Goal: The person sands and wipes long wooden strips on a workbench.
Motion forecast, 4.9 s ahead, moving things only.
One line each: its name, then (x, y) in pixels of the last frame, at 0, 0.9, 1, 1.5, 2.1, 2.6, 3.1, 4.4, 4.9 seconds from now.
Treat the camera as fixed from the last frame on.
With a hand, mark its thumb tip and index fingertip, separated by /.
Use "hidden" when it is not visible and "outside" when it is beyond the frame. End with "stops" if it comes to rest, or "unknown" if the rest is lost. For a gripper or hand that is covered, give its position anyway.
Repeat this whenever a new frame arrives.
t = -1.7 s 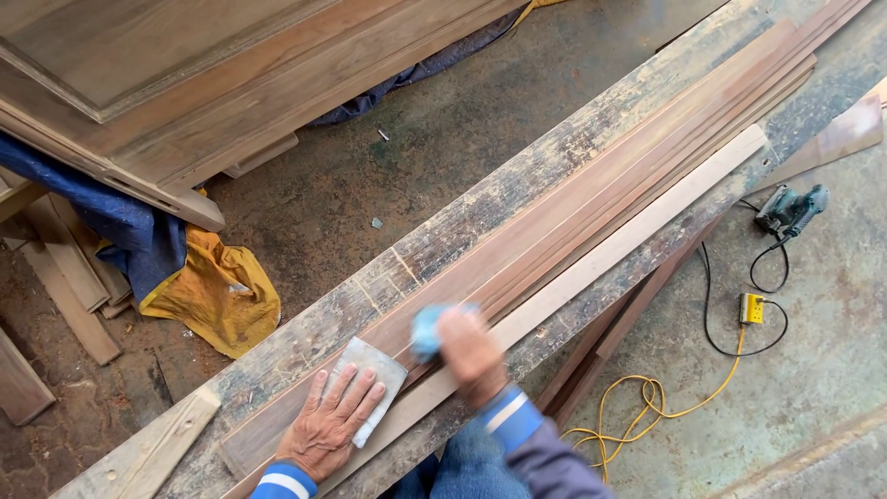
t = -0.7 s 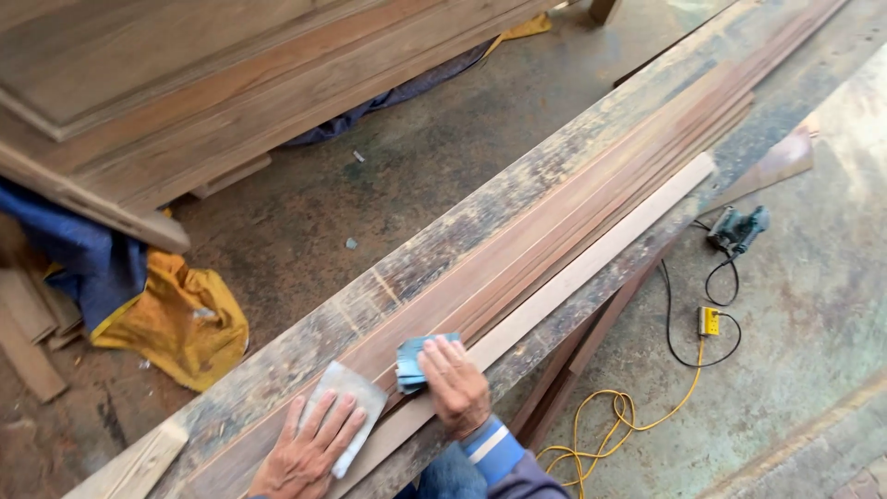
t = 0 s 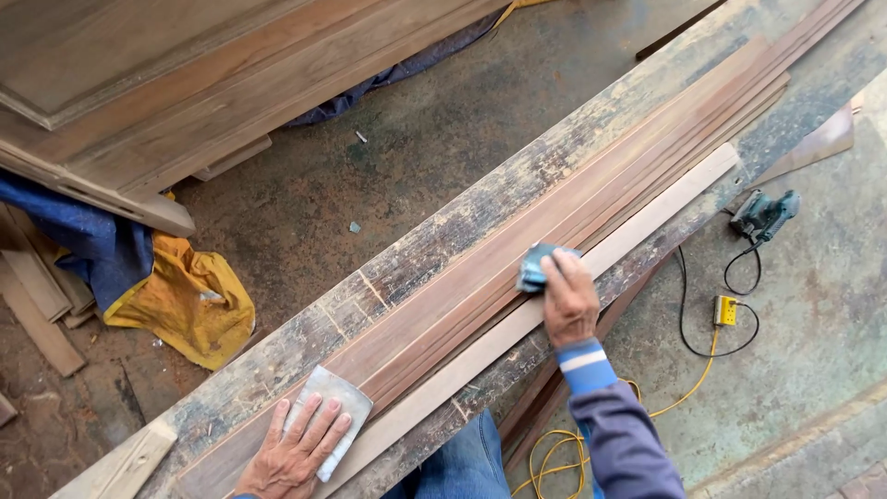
folded blue sanding pad: (541, 268) (393, 385) (394, 385) (399, 359) (422, 355) (389, 389) (364, 412) (403, 379) (397, 374)
grey sandpaper sheet: (328, 417) (291, 452) (230, 489) outside (218, 498) outside outside outside outside
left hand: (328, 454)/(344, 417) (280, 486)/(306, 449) outside/(257, 480) outside/(231, 496) outside/(232, 493) outside/(231, 494) outside/(187, 486) outside/(183, 484) outside
right hand: (520, 285)/(528, 271) (411, 397)/(389, 381) (410, 397)/(388, 381) (404, 374)/(391, 363) (420, 372)/(403, 358) (400, 398)/(382, 387) (386, 419)/(364, 416) (407, 385)/(390, 385) (412, 376)/(392, 374)

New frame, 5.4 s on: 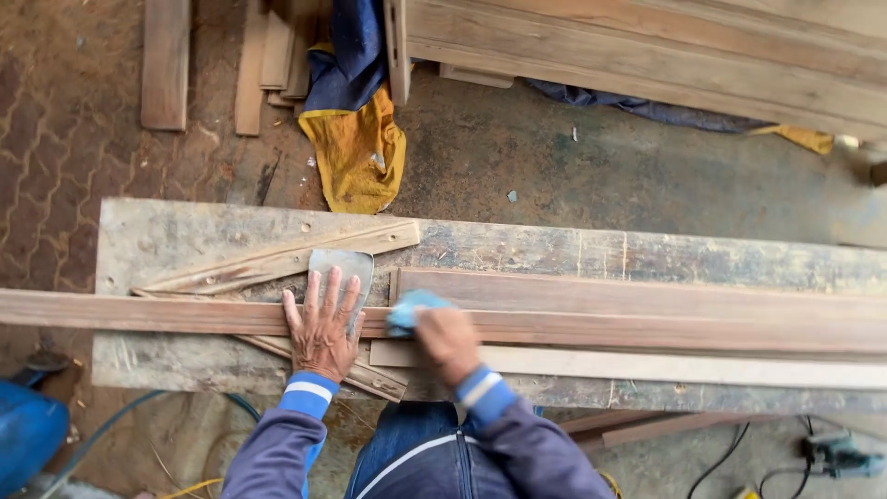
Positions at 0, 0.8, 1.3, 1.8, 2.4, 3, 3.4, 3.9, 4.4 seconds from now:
folded blue sanding pad: (413, 312) (706, 312) (724, 320) outside outside (866, 294) outside outside outside
grey sandpaper sheet: (340, 286) (342, 256) (623, 308) (676, 300) (713, 309) (744, 311) stops
left hand: (363, 315)/(357, 278) (375, 256)/(385, 237) (601, 333)/(640, 314) (663, 309)/(692, 312) (700, 333)/(729, 322) (733, 336)/(762, 322) (724, 344)/(766, 324) stops
right hand: (432, 328)/(422, 311) (694, 317)/(683, 327) (726, 328)/(734, 318) outside outside outside/(883, 311) outside outside outside

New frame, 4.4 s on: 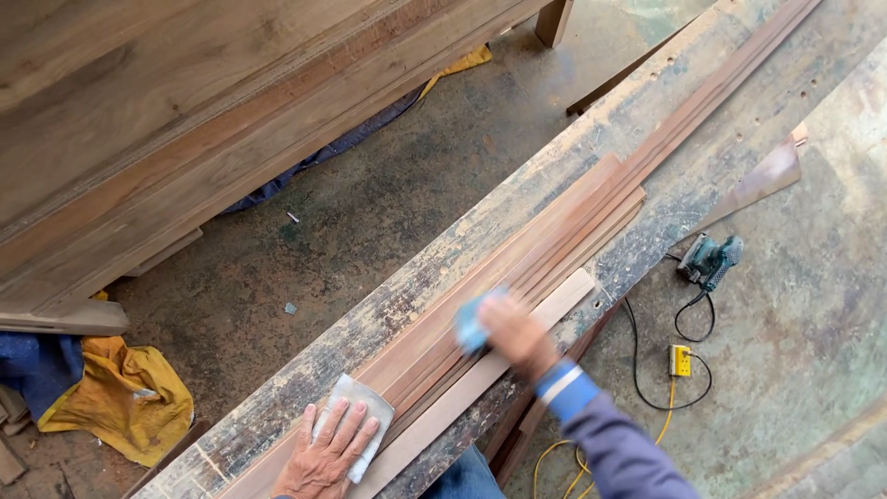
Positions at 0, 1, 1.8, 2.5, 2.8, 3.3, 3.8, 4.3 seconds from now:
folded blue sanding pad: (478, 322) (535, 258) (427, 376) (480, 310) (534, 241) (544, 230) stops
grey sandpaper sheet: (353, 423) (353, 422) (353, 424) (354, 425) (357, 425) (483, 314) (518, 286) (482, 313)
left hand: (362, 459)/(373, 419) (364, 460)/(374, 419) (360, 462)/(375, 419) (361, 463)/(375, 420) (360, 460)/(376, 419) (471, 342)/(500, 310) (504, 318)/(528, 283) (473, 342)/(500, 306)
right hand: (479, 323)/(481, 312) (516, 275)/(518, 269) (440, 372)/(438, 357) (477, 310)/(480, 312) (530, 251)/(529, 248) (554, 243)/(548, 227) stops

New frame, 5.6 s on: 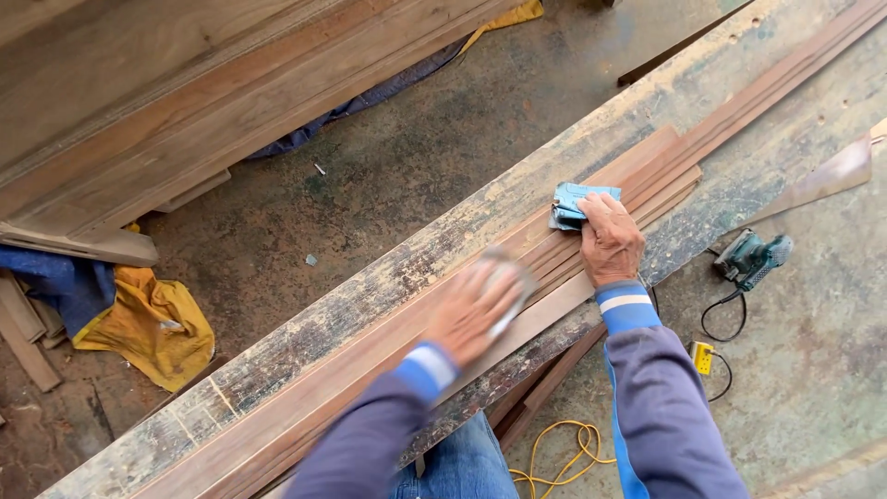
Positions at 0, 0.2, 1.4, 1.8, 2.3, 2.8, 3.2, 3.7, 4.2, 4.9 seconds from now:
folded blue sanding pad: (581, 205) (579, 204) (316, 420) (280, 436) (369, 367) (428, 324) (530, 243) (538, 232) (539, 230) (460, 285)
grey sandpaper sheet: (499, 290) (463, 322) (246, 480) (244, 476) (238, 477) (239, 483) (241, 473) (496, 290) (431, 336) outside
left hand: (483, 327)/(512, 290) (444, 359)/(477, 324) outside/(260, 479) outside/(259, 480) outside/(255, 477) outside/(256, 482) outside/(267, 472) (480, 340)/(501, 298) (424, 383)/(452, 338) outside
right hand: (589, 216)/(582, 200) (589, 216)/(582, 200) (325, 422)/(323, 410) (310, 430)/(303, 415) (376, 362)/(381, 365) (430, 326)/(431, 329) (532, 252)/(527, 244) (549, 245)/(540, 228) (551, 241)/(540, 225) (455, 292)/(456, 297)

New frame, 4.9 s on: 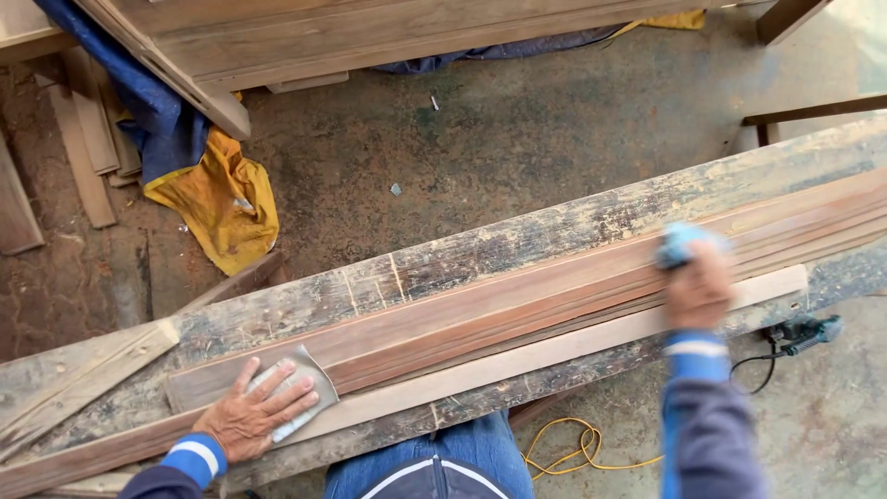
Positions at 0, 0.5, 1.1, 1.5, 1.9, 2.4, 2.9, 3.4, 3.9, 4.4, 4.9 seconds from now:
folded blue sanding pad: (685, 245) (546, 295) (488, 315) (510, 324) (488, 322) (442, 347) (312, 390) (275, 388) (268, 396) (301, 388) (435, 340)
grey sandpaper sheet: (294, 391) (293, 385) (291, 385) (289, 385) (286, 387) (215, 413) (179, 425) stops
left hand: (274, 426)/(314, 394) (280, 423)/(314, 390) (280, 424)/(314, 390) (279, 421)/(308, 392) (282, 422)/(309, 393) (204, 435)/(248, 417) (172, 452)/(201, 427) stops
right hand: (675, 250)/(672, 256) (537, 303)/(535, 300) (488, 326)/(486, 317) (504, 340)/(498, 321) (480, 335)/(474, 322) (448, 359)/(431, 345) (338, 399)/(310, 385) (299, 397)/(279, 381) (283, 419)/(275, 411) (326, 404)/(317, 400) (445, 357)/(432, 347)

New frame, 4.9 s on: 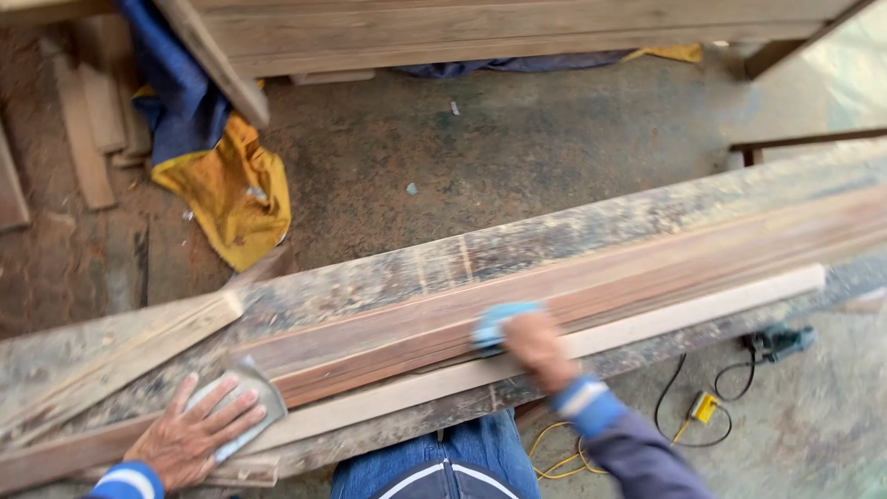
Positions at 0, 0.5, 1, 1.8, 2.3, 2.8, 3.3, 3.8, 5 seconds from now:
folded blue sanding pad: (500, 326) (670, 269) (731, 252) (818, 229) (806, 235) (765, 233) (660, 266) (678, 279) (778, 236)
grey sandpaper sheet: (240, 408) (338, 374) (619, 299) (586, 297) (569, 299) (554, 302) (544, 313) (570, 306) (585, 308)
left hand: (228, 445)/(266, 410) (359, 384)/(391, 371) (601, 328)/(642, 299) (582, 321)/(606, 307) unknown
right hand: (510, 343)/(499, 333) (674, 278)/(672, 266) (746, 253)/(738, 252) (811, 224)/(822, 221) (821, 220)/(816, 222) (759, 234)/(770, 229) (654, 276)/(663, 260) (679, 278)/(683, 279) (756, 241)/(755, 255)

